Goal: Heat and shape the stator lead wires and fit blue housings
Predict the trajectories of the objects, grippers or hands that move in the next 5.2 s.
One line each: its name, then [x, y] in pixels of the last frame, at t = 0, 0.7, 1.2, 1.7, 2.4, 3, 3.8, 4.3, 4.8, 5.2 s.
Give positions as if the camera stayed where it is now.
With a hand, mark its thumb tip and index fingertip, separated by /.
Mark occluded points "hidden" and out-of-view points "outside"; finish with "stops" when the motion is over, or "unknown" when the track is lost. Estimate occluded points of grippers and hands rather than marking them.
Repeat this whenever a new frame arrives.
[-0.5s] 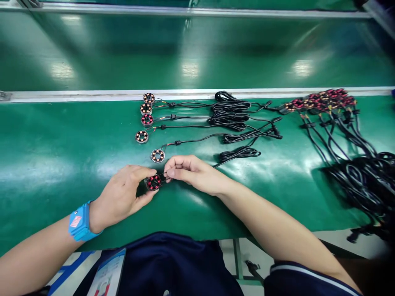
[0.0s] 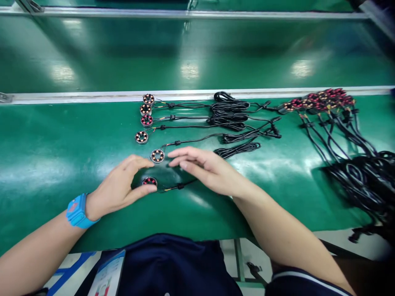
copper stator with black cable: [157, 155] [145, 163] [147, 165] [149, 166] [147, 168] stops
copper stator with black cable: [141, 137] [141, 137] [141, 137] [141, 137] [142, 138] [142, 145] [137, 148] stops
red stator with black cable: [146, 120] [146, 120] [146, 120] [146, 120] [146, 120] [146, 120] [148, 119] [148, 130] [146, 136] [146, 137]
left hand: [155, 184]/[154, 164] [149, 169]/[145, 159] [150, 170]/[146, 156] [152, 172]/[148, 156] [148, 145]/[142, 129] [144, 151]/[146, 137] [147, 132]/[149, 123] [149, 132]/[146, 126] [152, 138]/[147, 123] [151, 121]/[147, 118]
right hand: [180, 165]/[168, 155] [164, 162]/[155, 156] [164, 159]/[156, 161] [162, 165]/[158, 162] [162, 138]/[150, 125] [153, 137]/[152, 143] [169, 116]/[160, 113] [156, 129]/[155, 129] [165, 121]/[154, 116] [165, 118]/[153, 102]

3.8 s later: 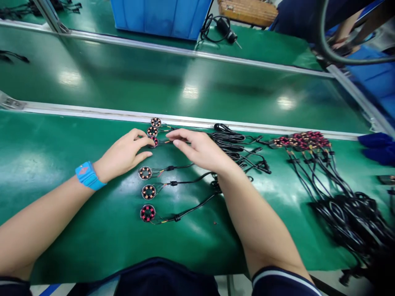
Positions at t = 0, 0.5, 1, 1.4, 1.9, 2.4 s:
red stator with black cable: [154, 141] [152, 151] [150, 158] stops
copper stator with black cable: [152, 132] [152, 132] [152, 132] [152, 137] [151, 140] [152, 147]
left hand: [152, 154]/[154, 146] [153, 154]/[151, 149] [155, 160]/[152, 145] [156, 143]/[152, 139] [153, 144]/[154, 136] [155, 150]/[151, 144]
right hand: [174, 143]/[166, 138] [161, 152]/[159, 152] [169, 146]/[159, 140] [169, 142]/[160, 127] [165, 137]/[162, 141] [171, 133]/[162, 129]

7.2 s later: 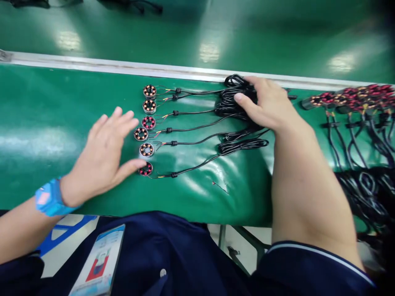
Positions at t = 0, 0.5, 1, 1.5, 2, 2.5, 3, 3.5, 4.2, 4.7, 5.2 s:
red stator with black cable: [146, 169] [138, 160] [135, 153] [140, 160] [138, 154] hidden hidden hidden hidden hidden hidden
copper stator with black cable: [146, 150] [148, 147] [147, 148] [147, 148] [143, 141] hidden hidden hidden hidden hidden hidden
left hand: [144, 159]/[138, 124] [145, 167]/[139, 159] [135, 163]/[133, 157] [144, 169]/[137, 163] [155, 164]/[148, 133] [179, 136]/[181, 97] [220, 143]/[232, 106] [293, 116]/[313, 97] outside [216, 56]/[205, 33] [164, 21]/outside
right hand: [235, 96]/[246, 77] [239, 115]/[248, 101] [241, 168]/[246, 152] [253, 166]/[260, 178] [237, 143]/[259, 112] unknown

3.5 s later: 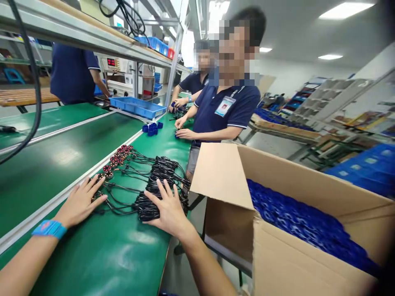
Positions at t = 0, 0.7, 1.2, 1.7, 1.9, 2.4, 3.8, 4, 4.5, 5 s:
left hand: [104, 195]/[104, 178] [124, 159]/[114, 148] outside outside outside outside outside outside [10, 204]/outside outside
right hand: [146, 223]/[147, 191] [160, 175]/[166, 159] unknown

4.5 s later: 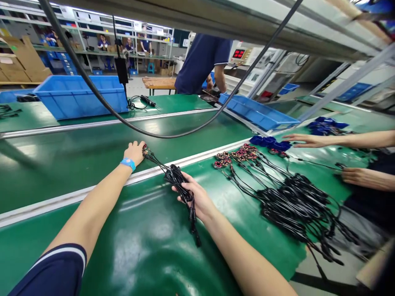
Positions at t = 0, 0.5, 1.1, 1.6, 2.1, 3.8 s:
red stator with black cable: [146, 148] [128, 163] [105, 209] stops
copper stator with black cable: [145, 153] [131, 179] [106, 228] stops
pair of copper stators with black cables: [124, 172] [130, 174] [91, 244] [79, 260] [80, 262] [109, 250]
left hand: [147, 152]/[143, 146] [130, 170]/[129, 166] [96, 263]/[96, 247] [83, 283]/[81, 274] [76, 288]/[77, 279] outside
right hand: [181, 184]/[180, 173] [193, 204]/[184, 186] [184, 224]/[182, 207] [186, 229]/[184, 220] [185, 251]/[182, 226] unknown

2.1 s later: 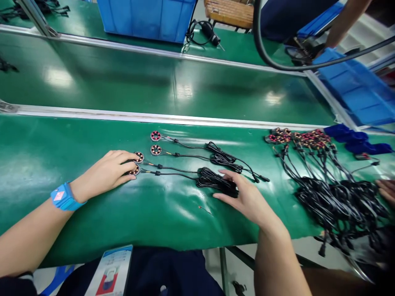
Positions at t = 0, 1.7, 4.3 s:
pair of copper stators with black cables: [137, 163] [154, 165] [154, 165]
left hand: [136, 176]/[134, 172] [157, 227]/[153, 215] outside

